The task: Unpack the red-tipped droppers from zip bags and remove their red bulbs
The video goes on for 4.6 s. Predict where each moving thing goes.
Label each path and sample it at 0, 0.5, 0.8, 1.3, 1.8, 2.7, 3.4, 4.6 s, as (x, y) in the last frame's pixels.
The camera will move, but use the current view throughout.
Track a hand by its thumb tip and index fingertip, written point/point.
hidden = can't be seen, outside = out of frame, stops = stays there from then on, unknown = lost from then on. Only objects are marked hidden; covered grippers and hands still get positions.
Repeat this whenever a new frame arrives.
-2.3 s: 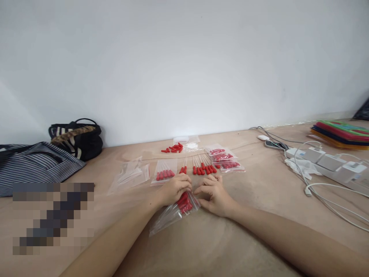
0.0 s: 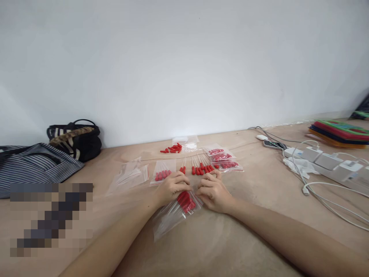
clear zip bag of droppers: (177, 212) (175, 214) (176, 215) (184, 204) (183, 200) stops
bunch of red-tipped droppers: hidden hidden hidden hidden hidden hidden (187, 199) (205, 190)
right hand: (199, 193)/(196, 198) (196, 193)/(197, 198) (198, 191)/(199, 198) (204, 193)/(199, 194) (196, 196)/(198, 196) (193, 202)/(192, 192) (193, 206)/(193, 196) (208, 198)/(208, 189)

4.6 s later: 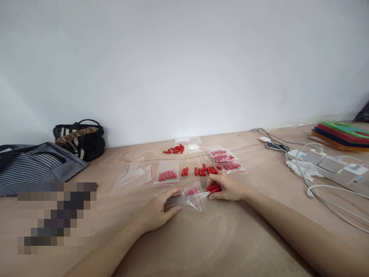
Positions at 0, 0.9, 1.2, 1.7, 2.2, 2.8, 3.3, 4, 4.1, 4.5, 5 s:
clear zip bag of droppers: (186, 199) (181, 198) (181, 199) (181, 199) (182, 199) (184, 200) (184, 200) (181, 202) (180, 204) (181, 206) (174, 199)
bunch of red-tipped droppers: (209, 191) (209, 162) (202, 163) (203, 166) hidden hidden hidden hidden hidden hidden hidden
bunch of red-tipped droppers: (187, 193) (182, 192) (183, 193) (183, 193) (184, 192) (187, 193) (197, 190) (206, 164) (205, 165) (203, 167) hidden
left hand: (178, 208)/(182, 190) (174, 206)/(179, 191) (175, 206)/(178, 191) (175, 206)/(180, 192) (175, 207)/(180, 192) (178, 209)/(183, 192) (177, 210)/(183, 193) (171, 199)/(168, 189) (171, 203)/(169, 189) (172, 200)/(171, 201) (161, 186)/(161, 179)
right hand: (212, 199)/(211, 189) (210, 166)/(210, 167) (202, 164)/(205, 163) (207, 176)/(205, 168) (201, 180)/(197, 167) (192, 196)/(194, 191) (200, 190)/(201, 189) (204, 166)/(209, 169) (203, 166)/(207, 169) (203, 169)/(202, 167) (203, 169)/(201, 167)

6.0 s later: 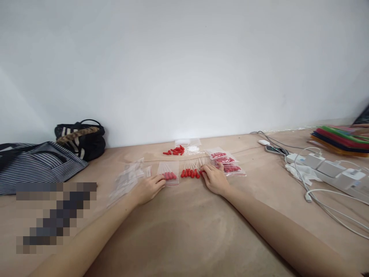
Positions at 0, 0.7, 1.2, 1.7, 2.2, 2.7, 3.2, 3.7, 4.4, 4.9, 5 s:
clear zip bag of droppers: (168, 172) (175, 197) (175, 197) (174, 196) (174, 196) (175, 195) (175, 195) (175, 195) (175, 189) stops
left hand: (163, 185)/(166, 186) (187, 201)/(186, 211) (194, 218)/(187, 212) (188, 205)/(187, 211) (190, 203)/(187, 209) (187, 198)/(185, 208) (187, 197)/(186, 206) (186, 198)/(185, 206) (188, 188)/(189, 196) stops
right hand: (205, 172)/(201, 173) (197, 208)/(196, 206) (199, 200)/(195, 198) (197, 205)/(194, 202) (196, 197)/(195, 198) (193, 200)/(190, 204) (197, 198)/(192, 204) (196, 202)/(193, 208) (192, 184)/(193, 197) stops

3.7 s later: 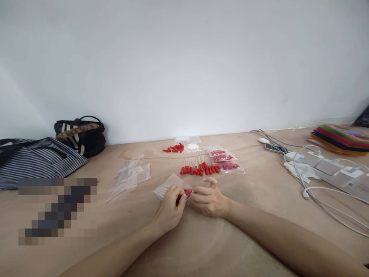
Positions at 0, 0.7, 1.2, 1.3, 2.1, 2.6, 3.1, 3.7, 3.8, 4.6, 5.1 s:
bunch of red-tipped droppers: hidden hidden hidden hidden hidden hidden hidden (189, 191) (192, 191) (204, 191) (218, 166)
left hand: (184, 194)/(184, 202) (187, 185)/(187, 192) (189, 185)/(189, 193) (189, 184)/(189, 193) (174, 197)/(177, 181) (172, 193)/(176, 182) (173, 193)/(175, 185) (173, 194)/(175, 188) (174, 194)/(175, 188) (166, 196)/(168, 192) (165, 197)/(167, 193)
right hand: (194, 198)/(192, 204) (191, 181)/(192, 193) (192, 181)/(193, 191) (192, 181)/(193, 191) (195, 187)/(198, 186) (190, 194)/(188, 178) (184, 202)/(187, 188) (191, 198)/(194, 189) (193, 197)/(196, 188) (203, 201)/(206, 194) (215, 173)/(222, 174)

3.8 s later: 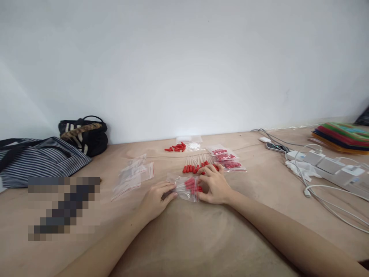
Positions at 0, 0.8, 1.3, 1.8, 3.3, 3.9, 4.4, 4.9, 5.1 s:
bunch of red-tipped droppers: (195, 189) (207, 189) (220, 165) (197, 162) hidden hidden hidden hidden hidden
bunch of red-tipped droppers: hidden (182, 185) (181, 186) (181, 186) (195, 191) (224, 159) (212, 163) (210, 163) hidden
left hand: (177, 192)/(178, 187) (169, 194)/(171, 190) (168, 195)/(170, 191) (167, 196)/(170, 191) (173, 196)/(176, 191) (171, 194)/(174, 189) (170, 194)/(174, 190) (170, 194)/(174, 190) (173, 196)/(177, 192)
right hand: (196, 195)/(198, 186) (206, 199)/(209, 192) (218, 172)/(224, 172) (193, 164)/(196, 163) (195, 201)/(196, 194) (228, 163)/(228, 160) (209, 166)/(214, 163) (202, 184)/(201, 184) (193, 192)/(191, 185)

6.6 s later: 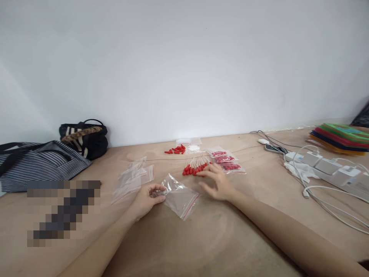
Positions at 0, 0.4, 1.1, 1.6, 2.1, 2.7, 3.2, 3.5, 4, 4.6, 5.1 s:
clear zip bag of droppers: (179, 196) (176, 201) (137, 171) (141, 169) stops
clear zip bag of droppers: (219, 154) (219, 154) (219, 154) (219, 154) (215, 154) (213, 159) (182, 198) (181, 199) (175, 199) (173, 197) (173, 196)
left hand: (169, 197)/(166, 191) (168, 187)/(165, 187) (128, 159)/(127, 158) (150, 177)/(149, 169) (176, 183)/(177, 175) (190, 178)/(191, 164) (167, 181)/(171, 181) (180, 208)/(187, 192) (203, 212)/(192, 208) (190, 198)/(189, 204) (193, 195)/(189, 203)
right hand: (200, 184)/(197, 176) (187, 217)/(179, 221) (214, 172)/(207, 169) (226, 158)/(222, 153) (218, 156)/(215, 157) (229, 147)/(227, 146) (200, 202)/(194, 205) (199, 203)/(193, 198) (196, 194)/(194, 195) (195, 187)/(202, 197) (195, 191)/(195, 198)

